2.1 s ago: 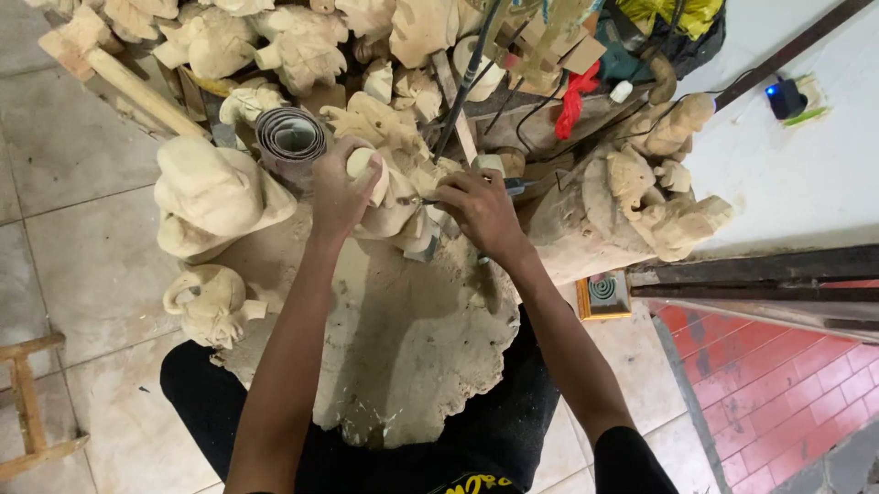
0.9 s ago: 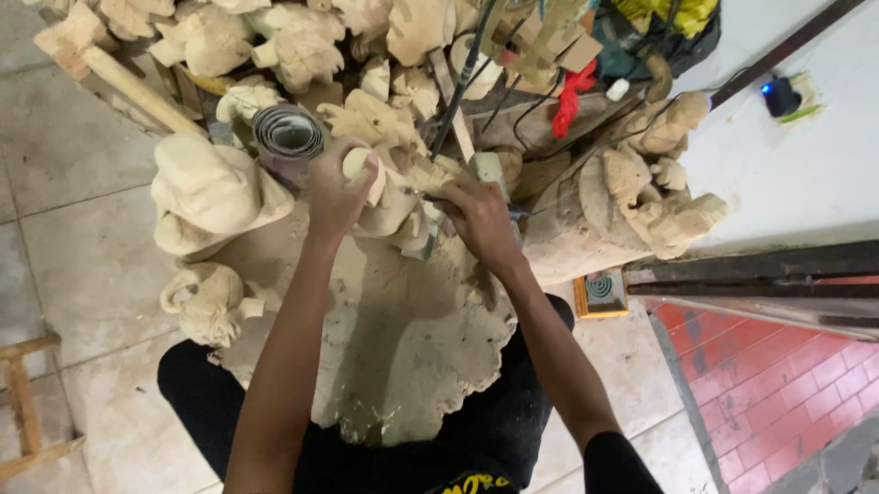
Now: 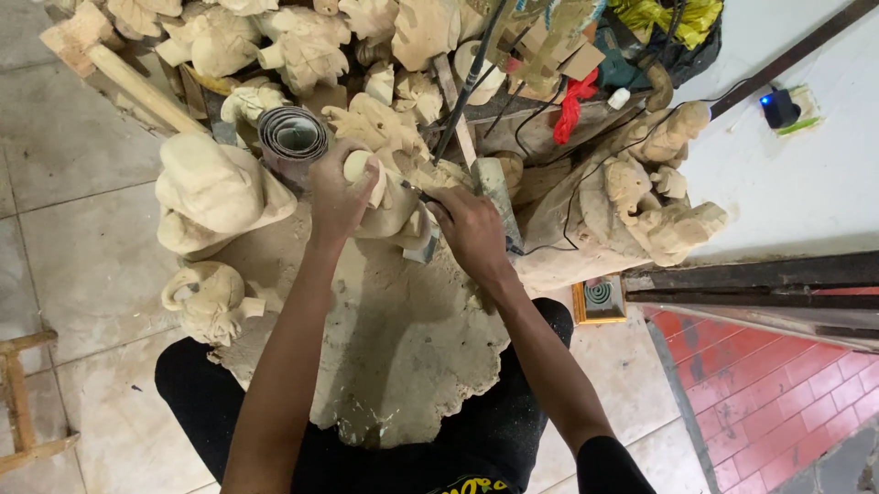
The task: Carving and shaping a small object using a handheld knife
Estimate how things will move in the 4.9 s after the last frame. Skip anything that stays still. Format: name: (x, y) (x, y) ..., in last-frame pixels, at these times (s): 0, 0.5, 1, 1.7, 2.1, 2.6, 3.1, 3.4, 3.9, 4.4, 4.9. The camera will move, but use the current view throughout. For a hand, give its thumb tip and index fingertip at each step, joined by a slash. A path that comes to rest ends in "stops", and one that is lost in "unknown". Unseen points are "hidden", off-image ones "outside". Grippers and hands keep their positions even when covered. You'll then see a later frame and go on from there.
small pale wooden figurine: (387, 200) (381, 198) (381, 198) (383, 198) (379, 196) (375, 195) (368, 204) (369, 207) (365, 204) (391, 212) (379, 200)
black corded handheld carving tool: (460, 218) (459, 217) (457, 219) (453, 217) (457, 220) (458, 238) (468, 244) (460, 245) (457, 245) (473, 231) (443, 241)
left hand: (374, 161)/(373, 157) (363, 160)/(364, 158) (365, 160)/(363, 155) (368, 162)/(366, 158) (362, 160)/(362, 156) (348, 157)/(350, 153) (329, 166)/(340, 162) (325, 169)/(336, 168) (313, 168)/(326, 166) (325, 187)/(339, 185) (365, 212)/(336, 196)
right hand: (426, 202)/(426, 193) (427, 194)/(431, 186) (422, 199)/(426, 186) (418, 197)/(421, 185) (425, 209)/(429, 199) (432, 225)/(430, 214) (447, 231)/(442, 216) (439, 239)/(443, 220) (437, 238)/(442, 224) (463, 223)/(460, 215) (427, 241)/(427, 229)

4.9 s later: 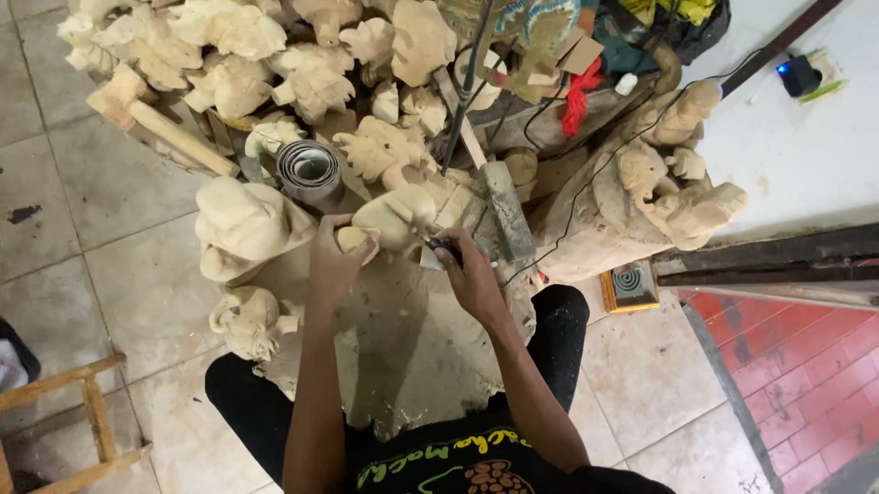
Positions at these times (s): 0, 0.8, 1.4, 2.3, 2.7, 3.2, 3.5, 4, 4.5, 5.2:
small pale wooden figurine: (389, 220) (400, 223) (409, 233) (443, 219) (461, 206) (454, 215) (450, 213) (445, 212) (437, 202) (418, 171)
black corded handheld carving tool: (452, 251) (467, 243) (469, 258) (496, 240) (497, 240) (500, 250) (493, 252) stops
left hand: (377, 233)/(350, 219) (397, 254)/(360, 213) (401, 269)/(382, 222) (455, 214)/(435, 176) (476, 198)/(464, 163) (470, 207)/(456, 174) (442, 202)/(440, 176) (412, 148)/(377, 122) (403, 162)/(364, 104) (383, 148)/(342, 114)
right hand: (437, 252)/(436, 241) (462, 229)/(458, 221) (455, 247)/(455, 244) (473, 218)/(490, 191) (480, 235)/(481, 213) (475, 236)/(481, 212) (466, 239)/(481, 177) (435, 214)/(437, 178) (437, 209)/(431, 172) (426, 192)/(403, 163)

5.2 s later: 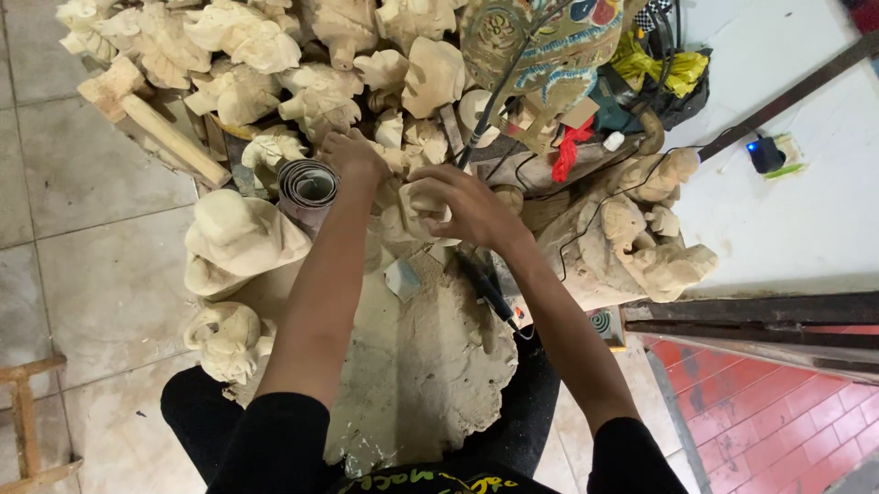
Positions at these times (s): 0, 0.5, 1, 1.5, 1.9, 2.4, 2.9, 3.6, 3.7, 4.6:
small pale wooden figurine: (426, 206) (423, 190) (434, 224) (439, 216) (443, 217) (446, 215) (439, 219) stops
large pale wooden figurine: (240, 243) (240, 243) (240, 243) (240, 243) (240, 243) (240, 243) (238, 240) (248, 251) (256, 256) (370, 249)
left hand: (385, 175)/(348, 136) (412, 128)/(394, 117) (435, 236)/(431, 195) (427, 233)/(425, 186) (436, 227)/(435, 186) (437, 230)/(431, 184) (240, 287)/(163, 242) (235, 279)/(211, 242) (258, 283)/(226, 241) (355, 264)/(342, 226)
right hand: (430, 227)/(412, 196) (427, 212)/(407, 172) (438, 236)/(421, 204) (443, 231)/(427, 204) (449, 231)/(431, 205) (447, 229)/(433, 190) (307, 249)/(285, 190) (270, 276)/(227, 233) (277, 279)/(239, 239) (399, 273)/(384, 228)

